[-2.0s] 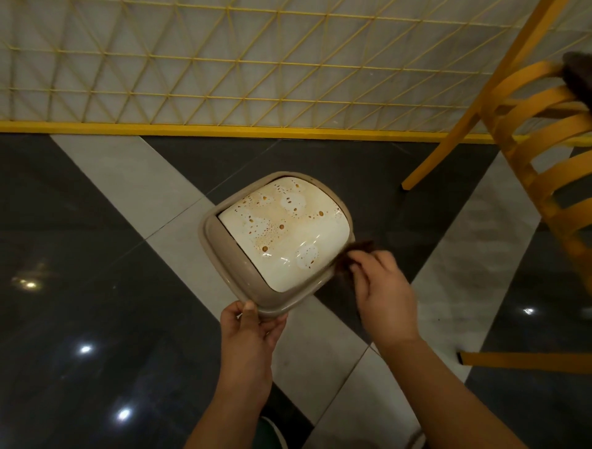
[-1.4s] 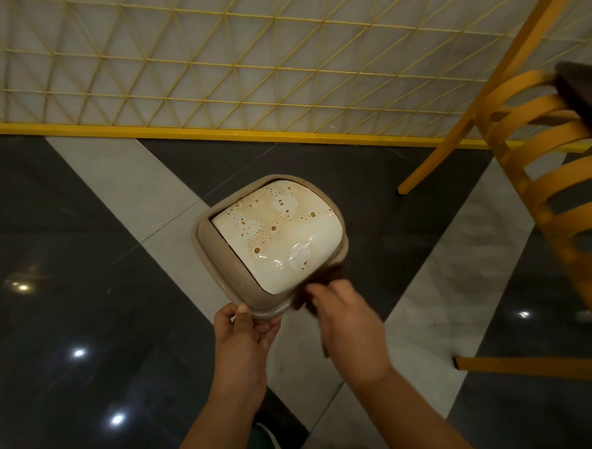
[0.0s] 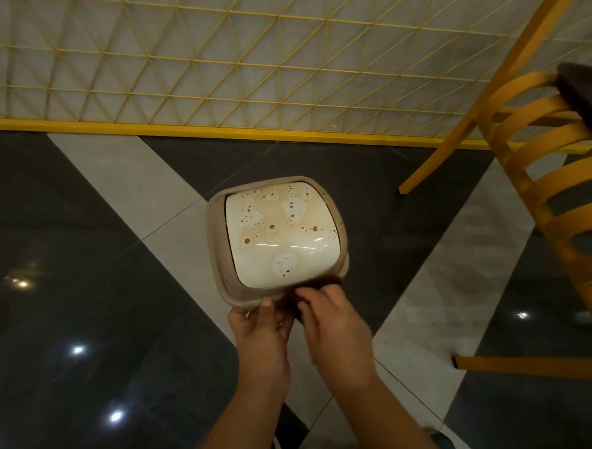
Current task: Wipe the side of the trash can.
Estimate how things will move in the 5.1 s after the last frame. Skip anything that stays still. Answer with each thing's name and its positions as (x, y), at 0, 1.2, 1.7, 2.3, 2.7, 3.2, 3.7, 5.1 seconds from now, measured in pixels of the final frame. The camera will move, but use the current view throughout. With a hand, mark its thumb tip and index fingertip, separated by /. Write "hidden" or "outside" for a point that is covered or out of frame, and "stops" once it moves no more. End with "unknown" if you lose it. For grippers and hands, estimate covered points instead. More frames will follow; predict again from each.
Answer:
beige trash can with cream swing lid: (278, 241) (264, 246) (268, 248) (273, 248) (273, 249) (273, 251) (274, 247) (244, 242)
dark brown cleaning cloth: (303, 293) (315, 326) (309, 332) (309, 312) (309, 313) (314, 321) (292, 329) (313, 290)
left hand: (267, 296)/(260, 290) (293, 302)/(282, 291) (296, 304)/(287, 292) (291, 299)/(293, 288) (292, 300)/(292, 287) (298, 301)/(297, 287) (278, 311)/(271, 301) (279, 285)/(270, 279)
right hand: (302, 306)/(298, 290) (320, 302)/(322, 287) (314, 306)/(318, 297) (320, 294)/(312, 294) (315, 297)/(314, 293) (323, 292)/(321, 290) (299, 295)/(305, 286) (315, 283)/(331, 262)

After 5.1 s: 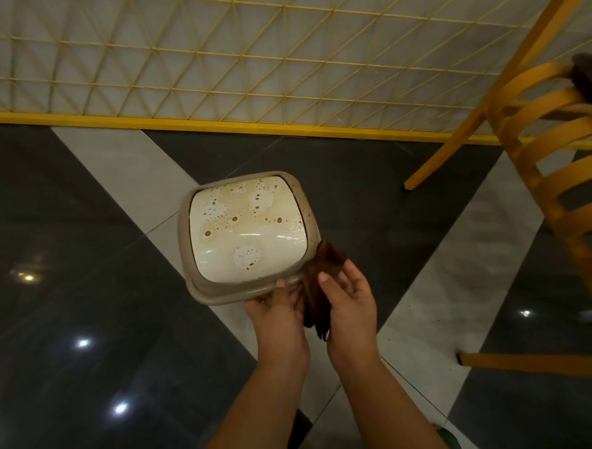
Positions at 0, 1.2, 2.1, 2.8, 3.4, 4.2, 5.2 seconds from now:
dark brown cleaning cloth: (318, 285) (301, 315) (289, 316) (278, 328) (293, 315) (273, 323) (302, 339)
left hand: (284, 280)/(275, 274) (277, 298)/(265, 287) (252, 299)/(242, 290) (253, 304)/(246, 293) (253, 305)/(249, 298) (263, 304)/(255, 296) (284, 310)/(285, 302)
right hand: (321, 278)/(337, 256) (310, 285)/(311, 279) (297, 281)/(291, 280) (286, 294)/(284, 288) (302, 288)/(307, 273) (280, 300)/(272, 283) (301, 306)/(298, 296)

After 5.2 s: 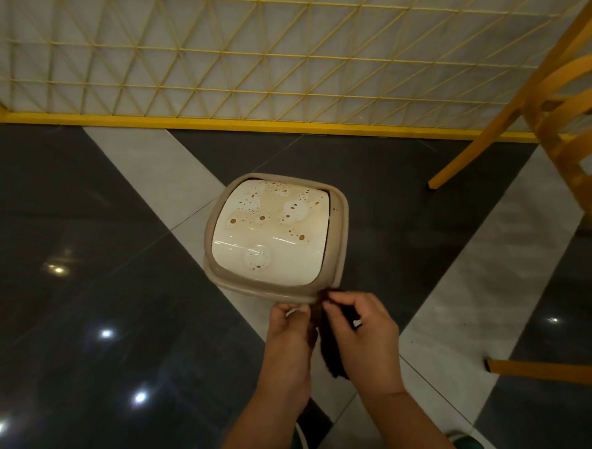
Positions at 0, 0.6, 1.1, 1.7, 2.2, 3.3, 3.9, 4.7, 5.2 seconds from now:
dark brown cleaning cloth: (329, 338) (327, 333) (342, 285) (342, 295) (332, 285) (340, 274) (333, 285) (347, 287) (337, 274)
left hand: (310, 308)/(311, 300) (286, 295)/(289, 288) (271, 297)/(271, 289) (241, 292)/(242, 287) (254, 300)/(241, 291) (258, 302)/(246, 286) (257, 300)/(245, 285) (258, 301)/(245, 286) (266, 299)/(256, 287)
right hand: (327, 305)/(326, 294) (328, 300)/(324, 288) (351, 246)/(351, 237) (349, 264)/(350, 249) (339, 265)/(346, 249) (342, 269)/(339, 260) (335, 247)/(335, 231) (360, 246)/(359, 234) (334, 269)/(331, 262)

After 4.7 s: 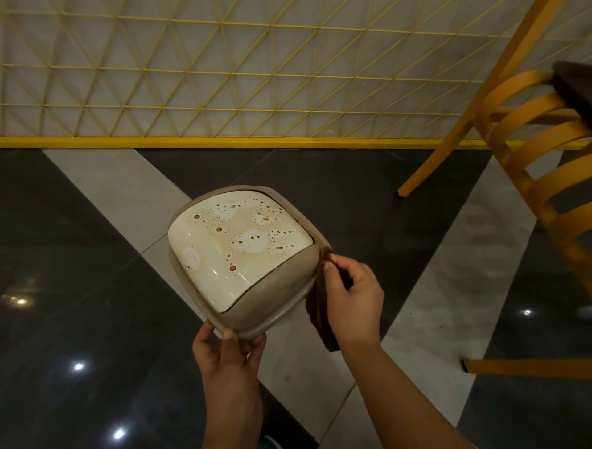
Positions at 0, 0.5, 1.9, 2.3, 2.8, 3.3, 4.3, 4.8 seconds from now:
dark brown cleaning cloth: (319, 304) (308, 291) (319, 309) (311, 328) (301, 360) (289, 343) (309, 329) (318, 295)
left hand: (229, 326)/(215, 310) (237, 323)/(226, 311) (264, 304)/(247, 300) (261, 312)/(244, 309) (270, 328)/(255, 321) (277, 324)/(260, 319) (275, 324)/(261, 317) (264, 321)/(256, 316)
right hand: (330, 261)/(327, 249) (305, 287)/(302, 279) (318, 267)/(314, 254) (317, 281)/(316, 273) (305, 317)/(308, 310) (289, 309)/(286, 293) (312, 285)/(311, 276) (316, 255)/(320, 249)

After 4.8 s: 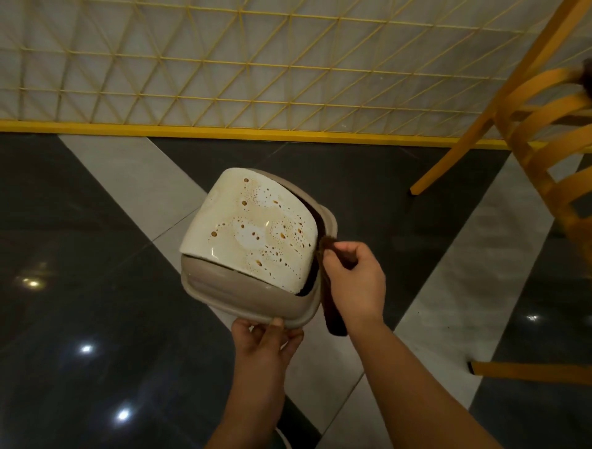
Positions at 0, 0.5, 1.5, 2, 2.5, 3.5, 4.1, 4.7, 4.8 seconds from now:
beige trash can with cream swing lid: (257, 247) (254, 241) (257, 243) (258, 243) (256, 241) (257, 241) (294, 271) (302, 274) (303, 275)
dark brown cleaning cloth: (329, 289) (295, 296) (308, 286) (309, 299) (333, 278) (272, 308) (387, 349) (367, 301) (369, 272)
left hand: (276, 312)/(267, 307) (250, 319)/(234, 310) (249, 317)/(240, 310) (249, 315)/(240, 309) (242, 313)/(225, 296) (241, 314)/(232, 286) (241, 334)/(242, 306) (244, 333)/(251, 303) (246, 332)/(254, 304)
right hand: (329, 250)/(333, 243) (300, 302)/(294, 288) (311, 293)/(306, 277) (309, 299)/(304, 276) (336, 252)/(335, 234) (272, 314)/(268, 304) (381, 316)/(376, 301) (368, 302)/(363, 282) (373, 266)/(368, 249)

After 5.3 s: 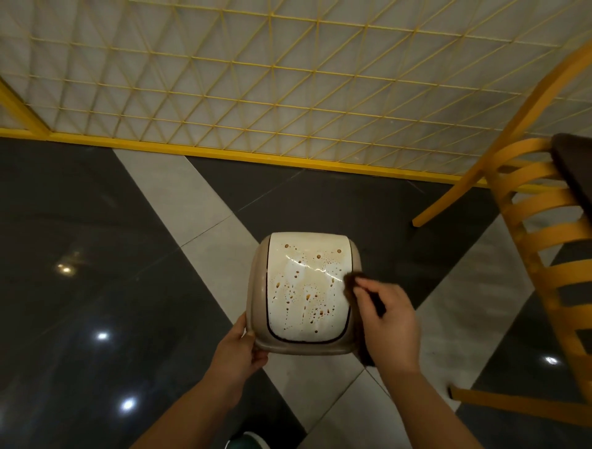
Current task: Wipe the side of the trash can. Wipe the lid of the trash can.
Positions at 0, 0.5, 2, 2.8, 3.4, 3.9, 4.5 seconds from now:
beige trash can with cream swing lid: (305, 293) (309, 294) (308, 302) (300, 317) (301, 322) stops
dark brown cleaning cloth: (356, 301) (360, 278) (367, 339) (339, 286) (341, 286) (345, 285) (359, 303)
left hand: (253, 330)/(259, 309) (267, 272)/(266, 241) (269, 260)/(261, 232) (276, 260)/(285, 241) (278, 262)/(287, 245) stops
right hand: (357, 291)/(355, 276) (360, 269)/(358, 256) (373, 290)/(366, 282) (335, 293)/(332, 284) (339, 293)/(335, 282) (343, 291)/(339, 280) (358, 309)/(353, 295)

